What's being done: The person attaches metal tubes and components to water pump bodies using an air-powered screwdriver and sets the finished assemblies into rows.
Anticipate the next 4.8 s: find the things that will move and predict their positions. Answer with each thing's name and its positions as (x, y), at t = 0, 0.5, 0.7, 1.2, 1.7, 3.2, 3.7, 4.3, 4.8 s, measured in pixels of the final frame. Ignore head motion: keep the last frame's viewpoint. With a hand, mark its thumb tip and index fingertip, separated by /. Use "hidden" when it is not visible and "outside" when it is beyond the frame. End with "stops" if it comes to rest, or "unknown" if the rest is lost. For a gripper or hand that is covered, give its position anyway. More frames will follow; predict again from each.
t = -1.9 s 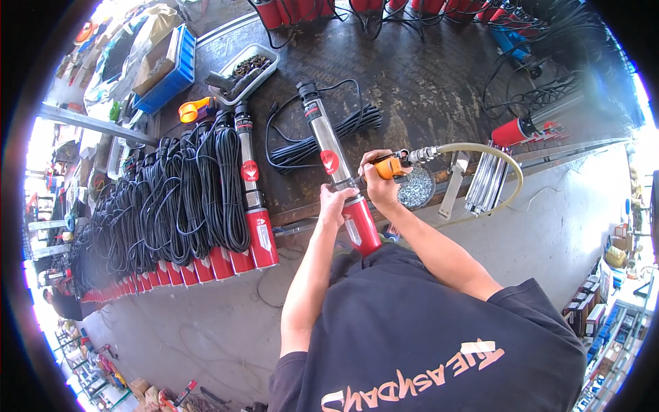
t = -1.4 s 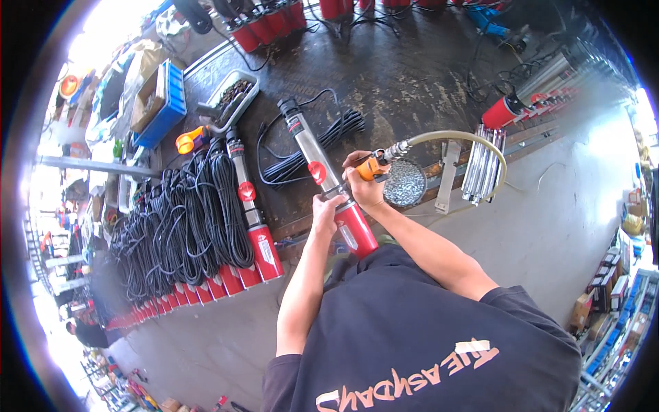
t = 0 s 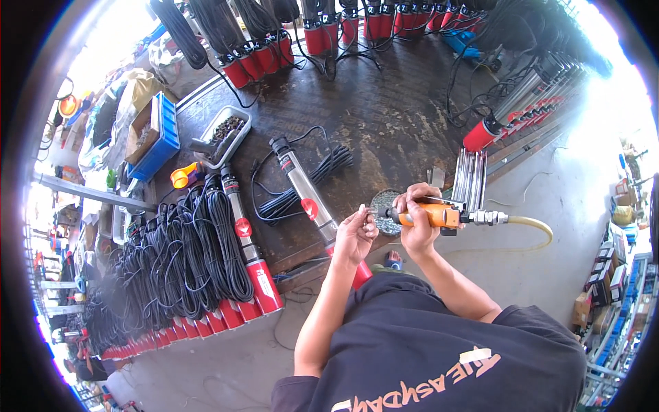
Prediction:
orange air screwdriver: (435, 215) (417, 221) (387, 236) (370, 217) (364, 216) (433, 211) (401, 192) (325, 156) (320, 150)
left hand: (360, 208)/(368, 210) (351, 219)/(356, 223) (342, 229)/(344, 238) (333, 240)/(337, 236) (305, 227)/(312, 230) (364, 199)/(369, 209) (337, 195)/(345, 197) (297, 168)/(304, 170) (295, 159)/(303, 161)
right hand: (411, 205)/(416, 195) (395, 215)/(400, 204) (366, 232)/(370, 223) (350, 217)/(352, 210) (344, 219)/(347, 212) (410, 201)/(414, 189) (378, 186)/(381, 174) (308, 156)/(307, 145) (303, 149)/(302, 141)

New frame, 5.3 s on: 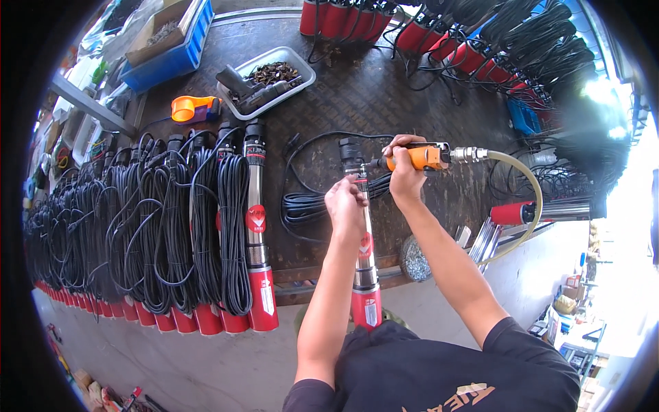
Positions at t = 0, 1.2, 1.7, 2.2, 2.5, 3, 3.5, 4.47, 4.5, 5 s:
red and steel water pump: (364, 239) (364, 239) (364, 239) (364, 239) (368, 235) (335, 253) (290, 263) (325, 263) (327, 262) (324, 254)
orange air screwdriver: (421, 158) (445, 181) (420, 151) (408, 147) (413, 151) (426, 275) (430, 258) stops
left hand: (347, 179)/(355, 176) (368, 170)/(374, 177) (358, 165)/(366, 161) (356, 243)/(359, 242) (388, 258)/(348, 246) (351, 274)/(315, 256) (319, 297)/(282, 286) (353, 274)/(321, 267) (351, 275)/(318, 267) (346, 273)/(316, 265)
right hand: (395, 147)/(402, 141) (420, 166)/(426, 155) (395, 142)/(400, 135) (380, 141)/(386, 137) (387, 139)/(392, 134) (439, 264)/(422, 262) (304, 232)/(295, 251) (358, 328)/(360, 312) (362, 323)/(366, 309) (459, 247)/(460, 247)

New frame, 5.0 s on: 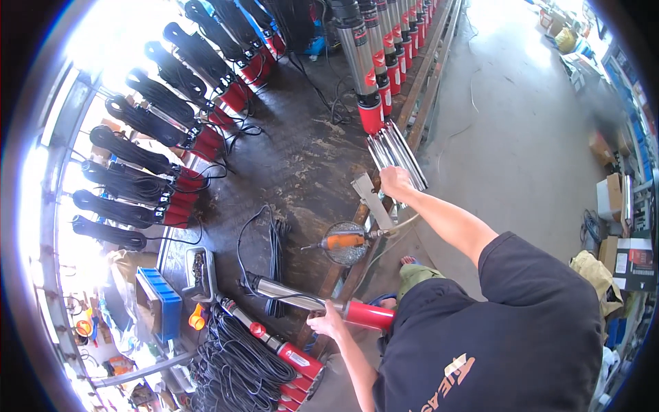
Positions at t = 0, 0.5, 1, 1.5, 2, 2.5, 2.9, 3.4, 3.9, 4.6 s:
shiny metal channel strip: hidden (378, 157) (377, 158) (316, 277) (322, 285) (290, 234) (240, 170) (249, 259) (276, 269) (285, 287)
left hand: (328, 302)/(312, 315) (327, 302)/(312, 308) (331, 290)/(321, 291) (286, 286)/(280, 279) (295, 270)/(291, 276) (251, 232)/(244, 236) (251, 259)/(259, 266) (248, 258)/(251, 257) (243, 260)/(249, 261) (266, 276)/(257, 285)
right hand: (384, 184)/(388, 180) (390, 170)/(396, 168) (392, 176)/(399, 167) (352, 284)/(349, 269) (289, 269)/(294, 266) (291, 245)/(299, 251) (228, 174)/(232, 177) (258, 274)/(260, 265) (281, 274)/(280, 263) (295, 296)/(284, 281)

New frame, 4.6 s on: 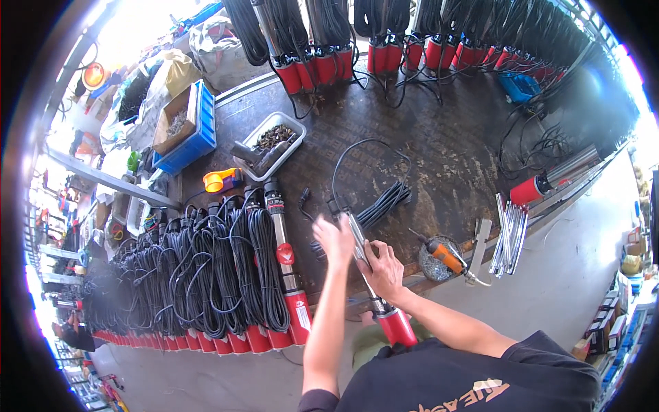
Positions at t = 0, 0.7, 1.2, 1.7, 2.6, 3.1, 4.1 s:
orange air screwdriver: (445, 254) (445, 254) (445, 254) (445, 254) (446, 258) (447, 260) (388, 189)
shiny metal channel strip: (361, 247) (362, 260) stops
left hand: (343, 217)/(321, 215) (353, 226)/(327, 218) (355, 227)/(329, 218) (356, 227)/(330, 224) (356, 227)/(333, 218) (351, 230)/(328, 220) (358, 229)/(332, 220)
right hand: (362, 263)/(367, 242) (440, 270)/(437, 269) (440, 270)/(441, 270) (361, 222)/(358, 220) (350, 214)/(351, 209) (433, 240)/(422, 245) (371, 170)/(371, 157)

